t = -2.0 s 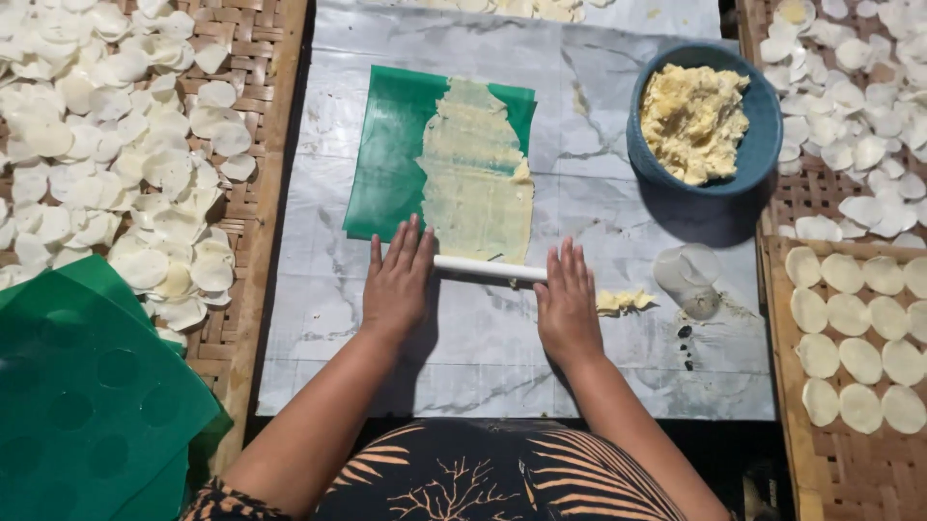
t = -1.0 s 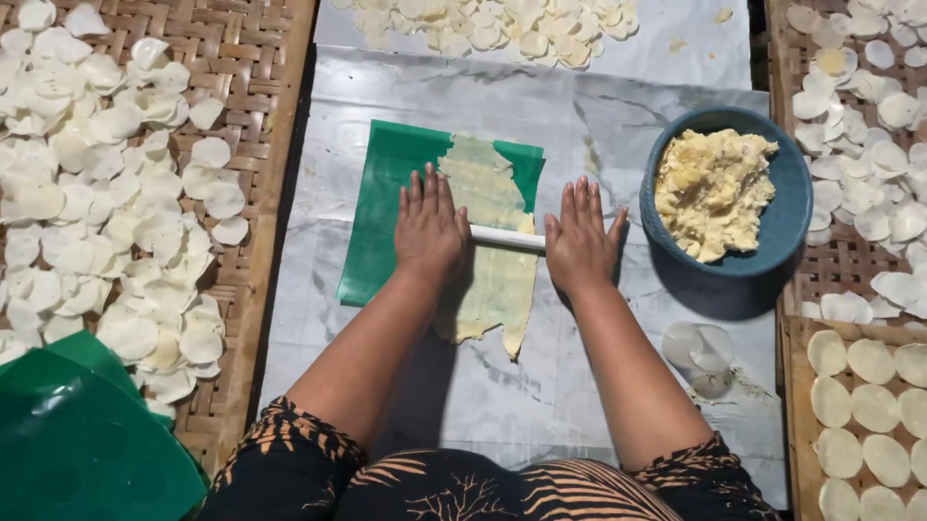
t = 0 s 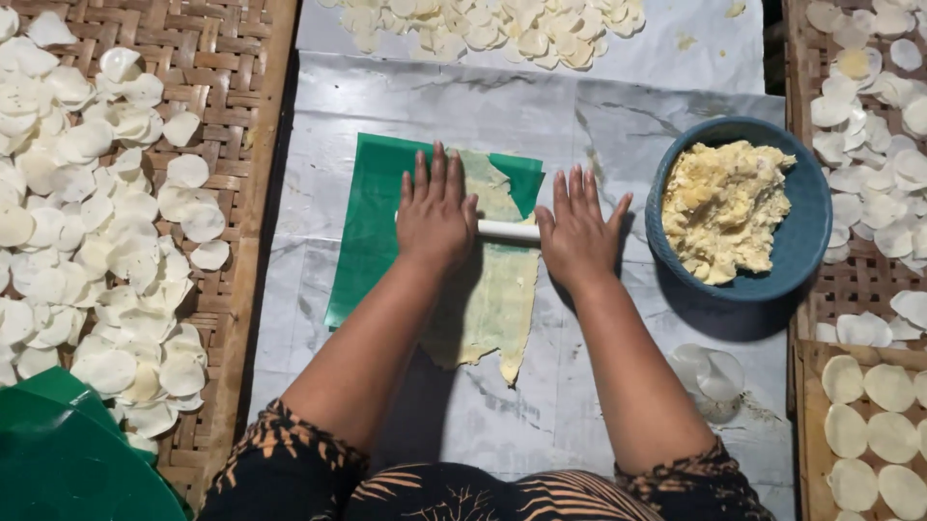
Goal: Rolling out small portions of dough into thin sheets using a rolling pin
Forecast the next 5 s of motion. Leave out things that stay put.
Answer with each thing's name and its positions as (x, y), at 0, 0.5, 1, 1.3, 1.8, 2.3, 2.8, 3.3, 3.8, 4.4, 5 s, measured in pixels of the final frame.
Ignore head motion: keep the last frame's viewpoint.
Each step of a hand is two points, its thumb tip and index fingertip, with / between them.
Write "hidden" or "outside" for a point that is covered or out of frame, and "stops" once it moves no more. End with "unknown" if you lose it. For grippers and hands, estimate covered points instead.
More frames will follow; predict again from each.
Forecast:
white rolling pin: (500, 229) (497, 224) (502, 234) (499, 214) (497, 204) (485, 248) (488, 207) (488, 193) (461, 237) (455, 237) (426, 213)
small pinch of dough: hidden hidden hidden hidden hidden hidden hidden hidden hidden (749, 269) (486, 200)
left hand: (476, 195)/(453, 153) (470, 187)/(447, 138) (471, 207)/(451, 165) (476, 179)/(443, 138) (469, 220)/(475, 187) (465, 245)/(463, 206) (476, 146)/(450, 100) (490, 206)/(477, 188) (466, 243)/(449, 240) (441, 253)/(438, 268) (413, 239)/(411, 245)
right hand: (534, 205)/(558, 172) (535, 196)/(575, 155) (525, 251)/(543, 211) (535, 193)/(546, 195) (547, 180)/(564, 208) (537, 255)/(571, 222) (540, 161)/(567, 126) (621, 191)/(624, 182) (727, 267)/(761, 235) (728, 250)/(747, 243) (524, 205)/(512, 178)

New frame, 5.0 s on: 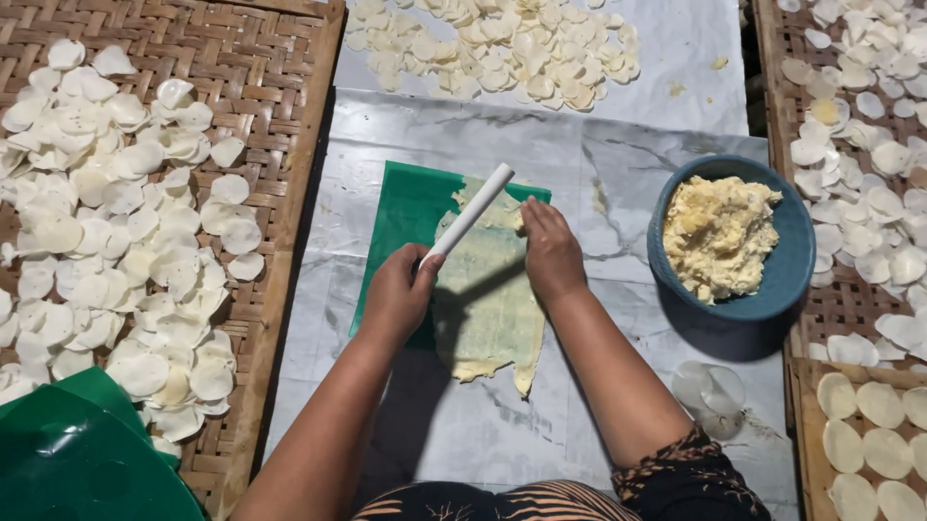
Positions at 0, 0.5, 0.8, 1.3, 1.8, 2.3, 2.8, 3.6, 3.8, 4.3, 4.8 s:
white rolling pin: (452, 234) (505, 218) (509, 227) (502, 237) (507, 207) (502, 225) (500, 230) (507, 208) (509, 196) (516, 186) (513, 253)
small pinch of dough: (517, 219) (549, 196) (549, 196) (549, 196) (549, 196) (549, 196) (549, 196) (549, 196) (549, 196) hidden hidden
left hand: (440, 257)/(436, 263) (512, 226)/(503, 213) (514, 218)/(508, 183) (503, 235)/(494, 195) (507, 166)/(489, 133) (505, 205)/(491, 162) (465, 231)/(461, 214) (483, 218)/(475, 178) (489, 189)/(476, 157) (476, 184)/(470, 172) (474, 248)/(483, 234)
right hand: (538, 231)/(527, 207) (565, 209)/(573, 200) (565, 222)/(575, 198) (556, 249)/(581, 216) (548, 176)/(582, 158) (541, 225)/(582, 194) (543, 250)/(552, 225) (543, 227)/(566, 192) (538, 201)/(569, 173) (550, 204)/(565, 174) (554, 276)/(571, 243)

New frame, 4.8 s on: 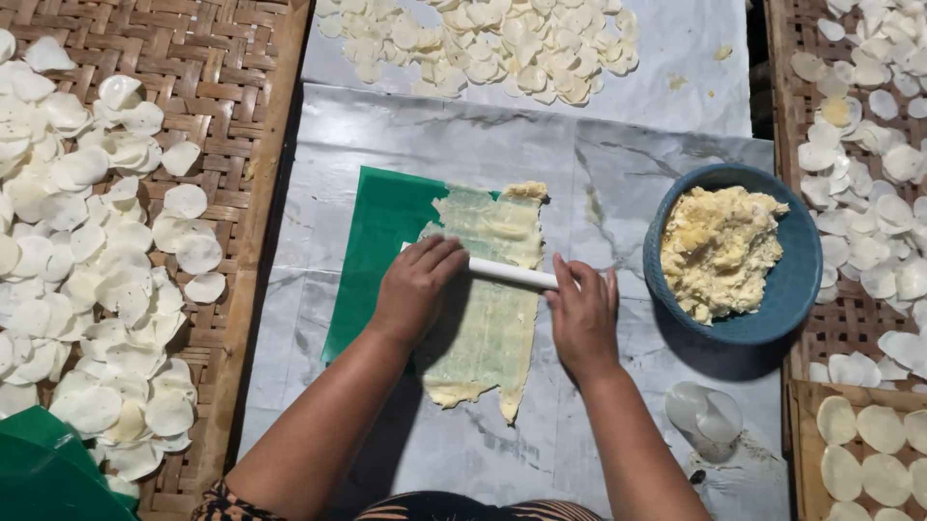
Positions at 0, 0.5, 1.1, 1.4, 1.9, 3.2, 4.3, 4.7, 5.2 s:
white rolling pin: (498, 269) (502, 234) (502, 243) (500, 224) (500, 204) (504, 194) (363, 190) (355, 229) (316, 240)
torn strip of dough: (526, 191) (526, 191) (526, 191) (526, 191) (526, 191) (535, 166) (581, 360) (579, 386) (591, 399)
left hand: (457, 265)/(466, 250) (484, 183)/(465, 141) (464, 240)/(450, 194) (465, 207)/(447, 171) (465, 156)/(445, 117) (461, 124)/(430, 90) (343, 251)/(340, 233) (342, 293)/(330, 288) (352, 292)/(342, 285)
right hand: (542, 294)/(561, 258) (539, 205)/(571, 172) (533, 268)/(564, 227) (527, 239)/(566, 201) (527, 196)/(568, 164) (549, 167)/(556, 160) (592, 364)/(594, 361) (594, 389)/(595, 385) (601, 400)/(602, 398)

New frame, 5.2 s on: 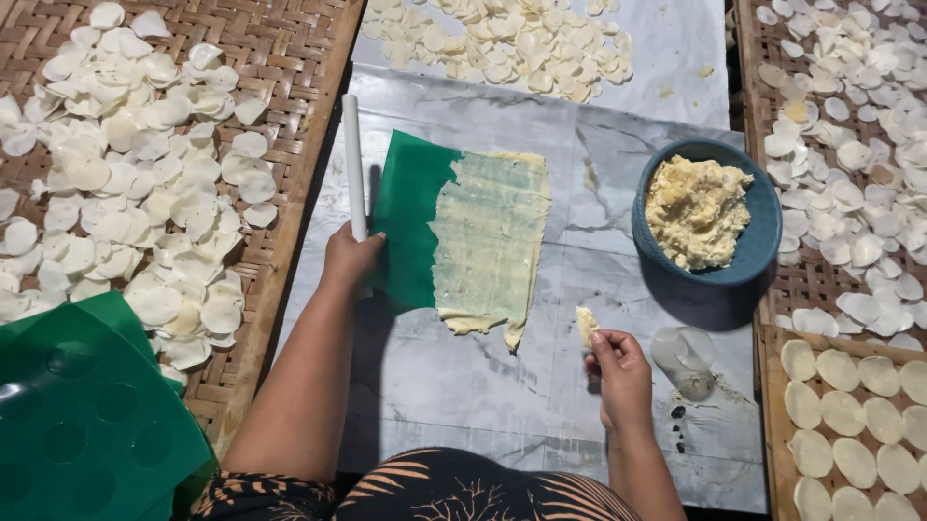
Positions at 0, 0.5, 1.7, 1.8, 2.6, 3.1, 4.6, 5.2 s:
white rolling pin: (355, 188) (350, 193) (345, 186) (344, 160) (386, 183) stops
green plastic sheet with rolled dough: (461, 224) (456, 223) (459, 225) (465, 210) (485, 223) (489, 218) stops
torn strip of dough: (587, 324) (571, 309) (580, 303) stops
left hand: (381, 235)/(372, 232) (384, 242)/(373, 231) (383, 240)/(377, 225) (388, 223)/(381, 200) (414, 235)/(399, 222) stops
right hand: (596, 335)/(596, 335) (561, 326)/(558, 319) (544, 289)/(543, 278) (562, 266)/(563, 252) (604, 301)/(600, 297) (660, 218)/(721, 200) (692, 227)/(700, 203) (700, 221)/(705, 216)

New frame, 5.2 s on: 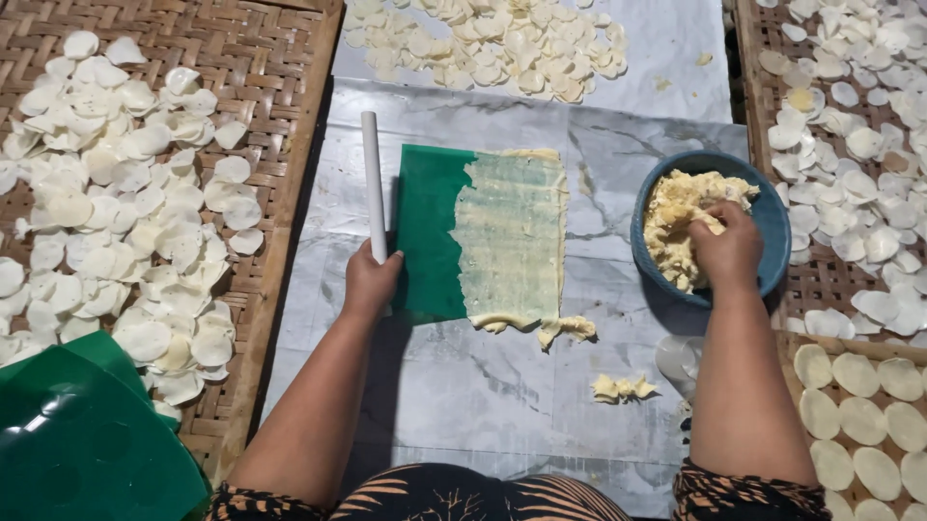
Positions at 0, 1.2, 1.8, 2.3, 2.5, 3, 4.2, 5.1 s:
white rolling pin: (375, 203) (434, 235) (472, 265) (458, 275) (459, 274) (455, 291) (453, 270) (452, 277)
lump of dough: (708, 221) (453, 279) (449, 272) stops
left hand: (398, 252)/(390, 239) (406, 292)/(396, 244) (424, 288)/(432, 243) (427, 295)/(442, 253) (433, 271)/(429, 227) (414, 262)/(403, 225) (409, 280)/(409, 263) (417, 232)/(401, 191)
right hand: (700, 223)/(705, 217) (452, 296)/(466, 269) (572, 303)/(578, 286) (514, 270)/(520, 257) (509, 269)/(517, 234) (496, 280)/(517, 248) (497, 287)/(497, 269) (488, 259)/(506, 225)

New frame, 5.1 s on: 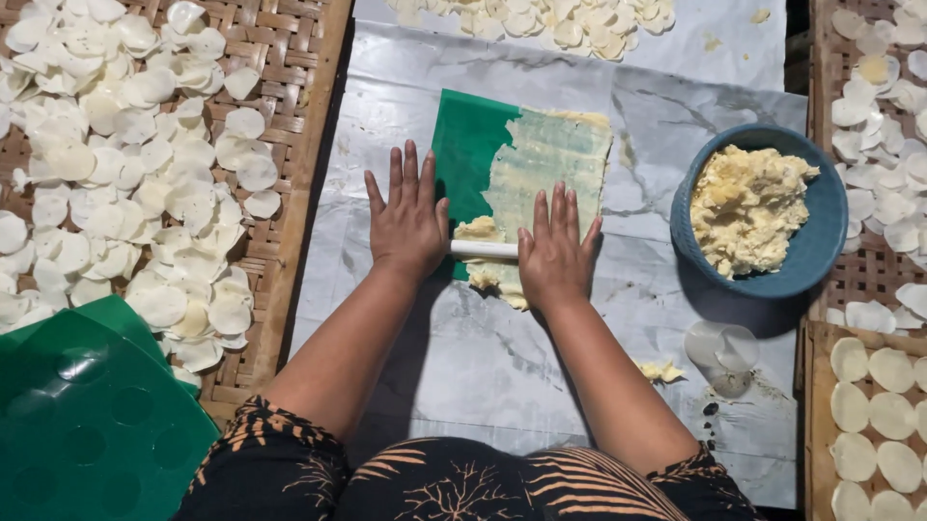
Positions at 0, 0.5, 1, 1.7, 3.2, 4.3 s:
white rolling pin: (482, 249) (482, 282) (494, 307) (498, 233) (496, 229) (484, 236)
left hand: (448, 199)/(432, 153) (445, 273)/(432, 237) (440, 216)/(408, 195) (458, 187)/(442, 162) (467, 200)/(462, 183) (449, 194)/(429, 149)
right hand: (521, 231)/(541, 195) (534, 301)/(531, 271) (568, 320)/(557, 302) (564, 261)/(544, 229) (538, 246)/(533, 230) (508, 243)/(537, 199)

